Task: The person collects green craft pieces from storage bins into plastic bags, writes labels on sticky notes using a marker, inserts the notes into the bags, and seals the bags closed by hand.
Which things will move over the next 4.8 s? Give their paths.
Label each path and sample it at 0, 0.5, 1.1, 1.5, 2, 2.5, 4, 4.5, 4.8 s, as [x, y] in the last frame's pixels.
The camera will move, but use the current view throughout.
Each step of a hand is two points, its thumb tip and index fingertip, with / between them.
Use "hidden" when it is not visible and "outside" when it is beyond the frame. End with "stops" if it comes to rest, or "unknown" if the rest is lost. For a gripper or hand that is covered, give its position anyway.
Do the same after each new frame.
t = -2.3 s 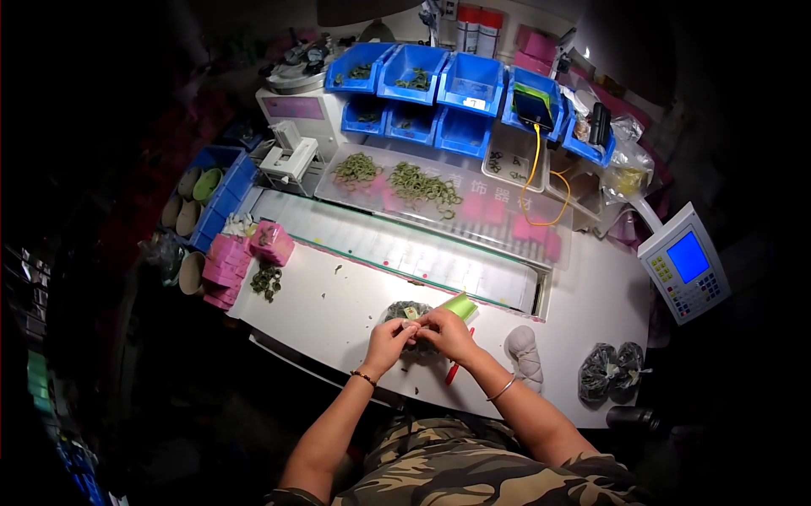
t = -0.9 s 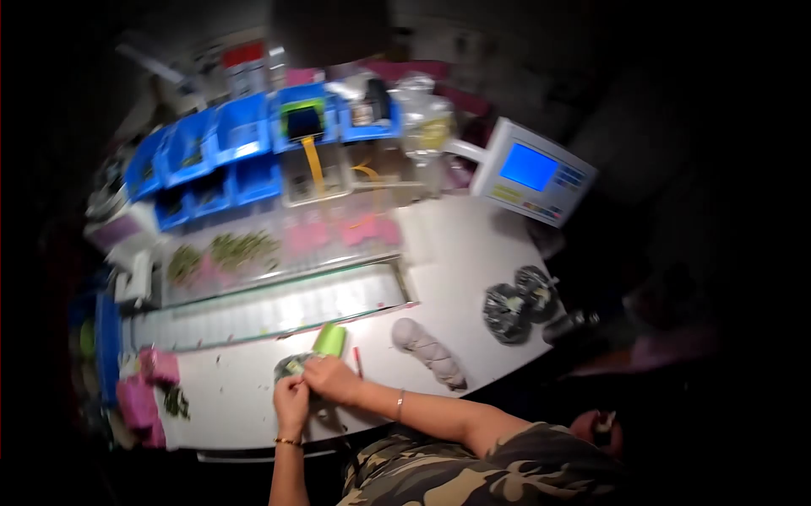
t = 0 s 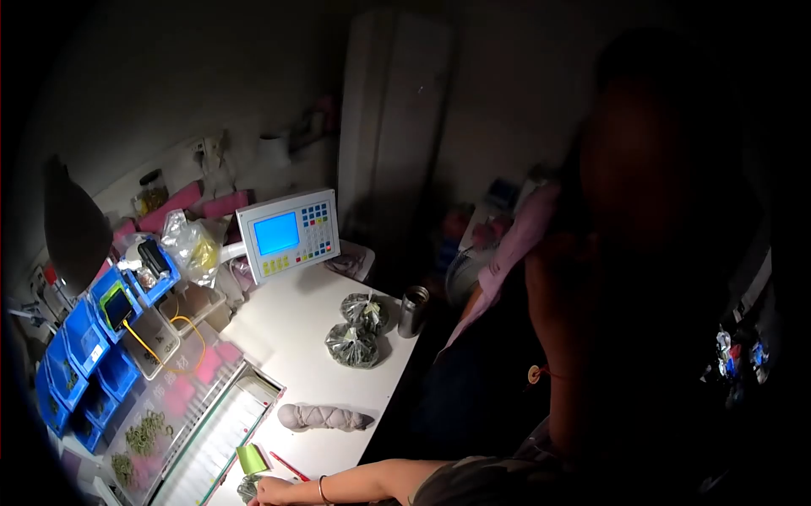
small tied plastic bag of green pieces: [250, 493] [253, 492] [254, 497] [238, 477] [329, 298] [352, 305] hidden hidden hidden

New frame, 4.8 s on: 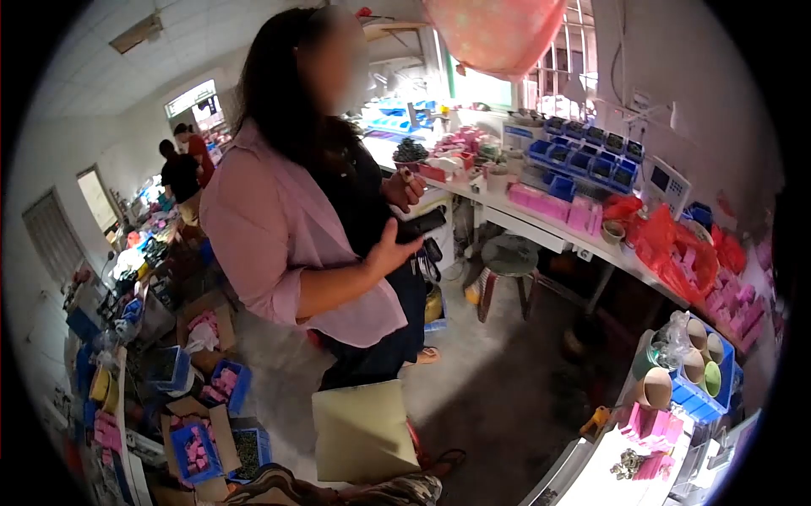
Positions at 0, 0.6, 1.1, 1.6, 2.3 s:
left hand: [369, 479]/[369, 478] [398, 457]/[397, 460] [444, 471]/[444, 473] [418, 504]/[433, 493] [442, 490]/[445, 486]
right hand: [464, 450]/[463, 446] [499, 459]/[491, 463] outside outside outside

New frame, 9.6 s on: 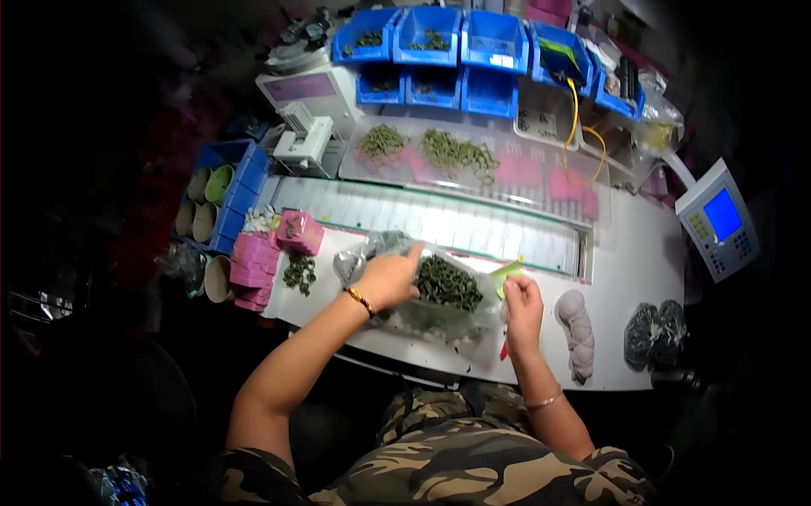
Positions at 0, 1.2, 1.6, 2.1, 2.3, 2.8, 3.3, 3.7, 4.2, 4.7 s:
large clear plastic bag of green rings: [446, 293] [445, 302] [442, 307] [441, 302] [446, 304] [448, 296] [448, 298] [448, 300] [446, 297] [477, 305]
blue storage bin: [365, 37] [369, 34] [381, 24] [381, 24] [381, 24] [381, 24] [361, 35] [321, 11] [423, 148] [437, 298]
left hand: [415, 293]/[419, 246] [350, 48]/[337, 46] [352, 30]/[346, 29] [408, 64]/[410, 73] [419, 62]/[418, 70] [404, 66]/[406, 77] [357, 46]/[365, 50] [330, 36]/[336, 39] [351, 217]/[366, 210] [402, 322]/[388, 313]
right hand: [507, 286]/[507, 281] [499, 321]/[504, 310] [497, 326]/[504, 313] [509, 303]/[511, 293] [517, 289]/[518, 279] [518, 268]/[517, 263] [515, 285]/[515, 279] [502, 289]/[503, 281] [504, 297]/[505, 287] [488, 305]/[495, 282]

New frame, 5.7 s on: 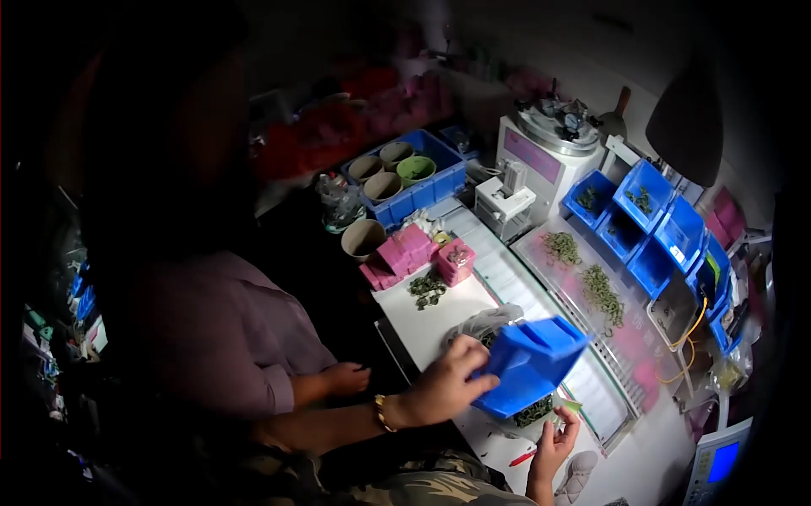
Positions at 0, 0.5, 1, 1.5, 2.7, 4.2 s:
large clear plastic bag of green rings: [530, 415] [520, 395] [514, 397] stops
clear plastic bag of green pieces: [482, 331] [482, 331] [482, 331] [482, 331] [506, 334] [511, 346]
blue storage bin: [532, 364] [585, 183] [602, 144] [595, 167] [615, 167] [615, 167]
left hand: [492, 381]/[483, 366] [554, 201]/[555, 198] [607, 144]/[605, 145] [595, 161]/[589, 171] [500, 333]/[510, 302] [629, 223]/[621, 224]
right hand: [547, 425]/[559, 410] [529, 435]/[542, 422] [551, 450]/[563, 440] [546, 453]/[563, 441] [533, 350]/[542, 330] [547, 326]/[545, 315]

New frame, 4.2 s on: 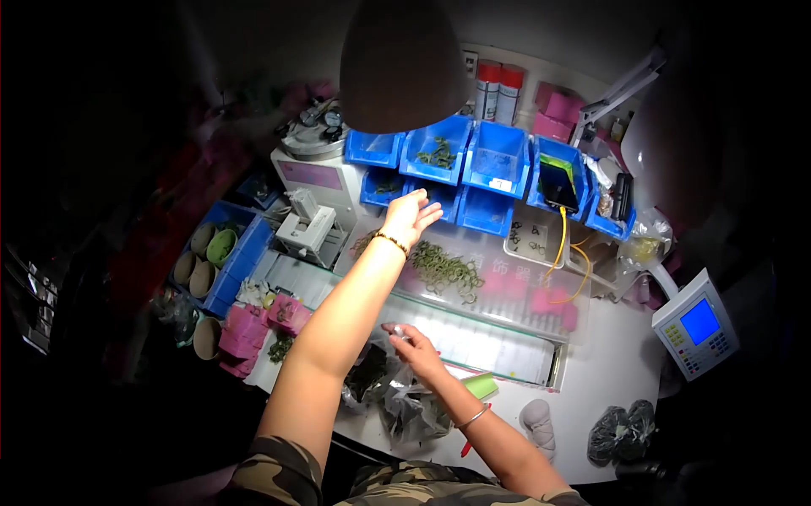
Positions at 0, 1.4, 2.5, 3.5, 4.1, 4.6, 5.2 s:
large clear plastic bag of green rings: [416, 407] [416, 407] [416, 407] [408, 395] [437, 400] stops
clear plastic bag of green pieces: [371, 371] [371, 393] [368, 358] [364, 368] stops
blue storage bin: [435, 151] [321, 376] [336, 368] [425, 146] [438, 136] [438, 146] [439, 149]
red marker: [466, 447] [466, 447] [466, 447] [466, 447] [466, 447] [466, 447] [509, 424]
left hand: [424, 189]/[422, 192] [295, 393]/[297, 387] [331, 384]/[319, 375] [405, 171]/[412, 171] [427, 152]/[426, 159] [429, 168]/[426, 179] [497, 401]/[495, 394]
right hand: [390, 338]/[384, 327] [388, 329]/[380, 320] [383, 334]/[377, 324] [426, 399]/[423, 380] [492, 441]/[495, 431] [477, 441]/[488, 433] [483, 434]/[493, 429]

